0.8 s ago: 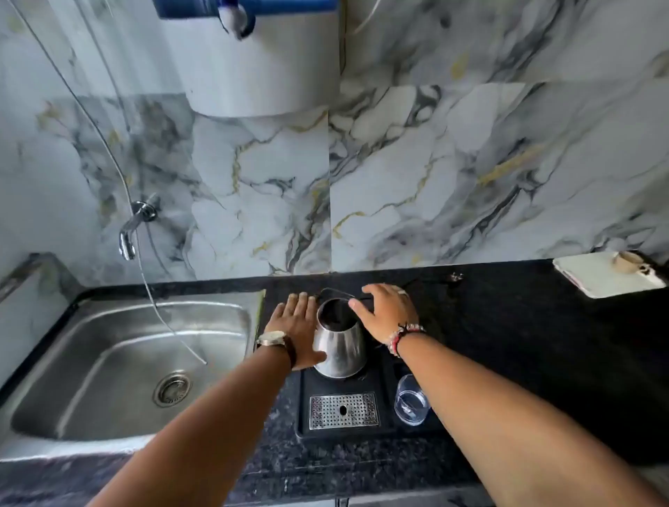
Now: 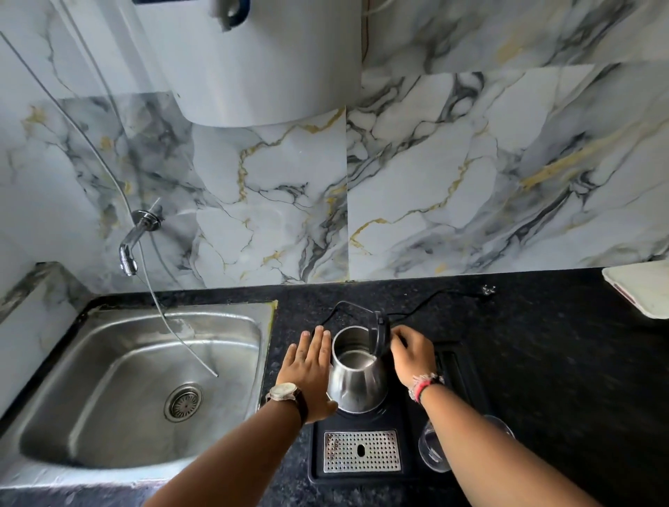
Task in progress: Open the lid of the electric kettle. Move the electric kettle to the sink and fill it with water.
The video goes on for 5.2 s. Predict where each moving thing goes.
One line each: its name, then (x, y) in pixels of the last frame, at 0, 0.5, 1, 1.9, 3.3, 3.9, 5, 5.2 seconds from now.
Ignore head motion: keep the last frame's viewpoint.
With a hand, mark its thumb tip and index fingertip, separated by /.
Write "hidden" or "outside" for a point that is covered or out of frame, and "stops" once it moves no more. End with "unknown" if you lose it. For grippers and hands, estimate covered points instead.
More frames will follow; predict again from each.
stainless steel electric kettle with black lid: (358, 372) (349, 349) (214, 355) (152, 308) (143, 311) (146, 310) (139, 312) (144, 324)
left hand: (339, 400)/(325, 330) (332, 364)/(311, 308) (195, 350)/(184, 316) (136, 268)/(124, 266) (120, 304)/(116, 241) (117, 285)/(120, 297) (102, 280)/(127, 285) (106, 301)/(128, 291)
right hand: (387, 333)/(386, 346) (385, 302)/(393, 330) (251, 309)/(260, 333) (182, 276)/(185, 293) (176, 278)/(171, 293) (179, 277)/(177, 293) (181, 283)/(180, 299) (189, 294)/(182, 307)

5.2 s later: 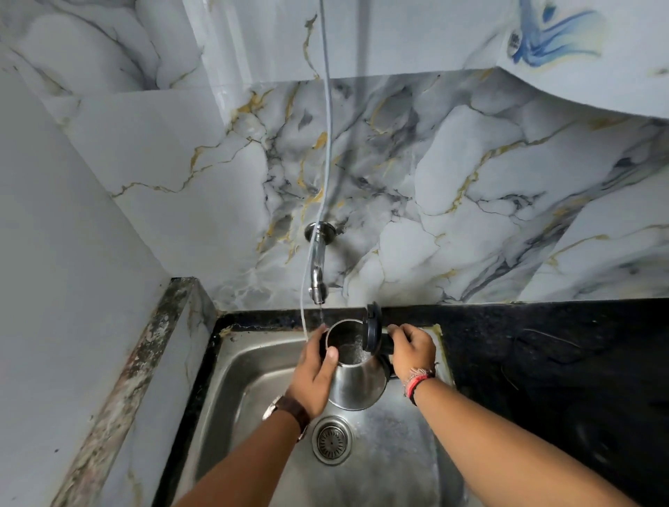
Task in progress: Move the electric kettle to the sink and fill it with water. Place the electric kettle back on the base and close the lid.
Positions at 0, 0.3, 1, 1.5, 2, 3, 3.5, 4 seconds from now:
stainless steel electric kettle with black lid: (355, 368) (453, 407) outside outside outside outside outside outside
left hand: (334, 346)/(325, 325) (453, 404)/(419, 350) outside/(639, 384) outside/(623, 385) outside/(633, 391) outside outside/(663, 385) outside/(657, 385)
right hand: (390, 327)/(391, 345) (497, 369)/(502, 396) outside outside outside outside outside outside

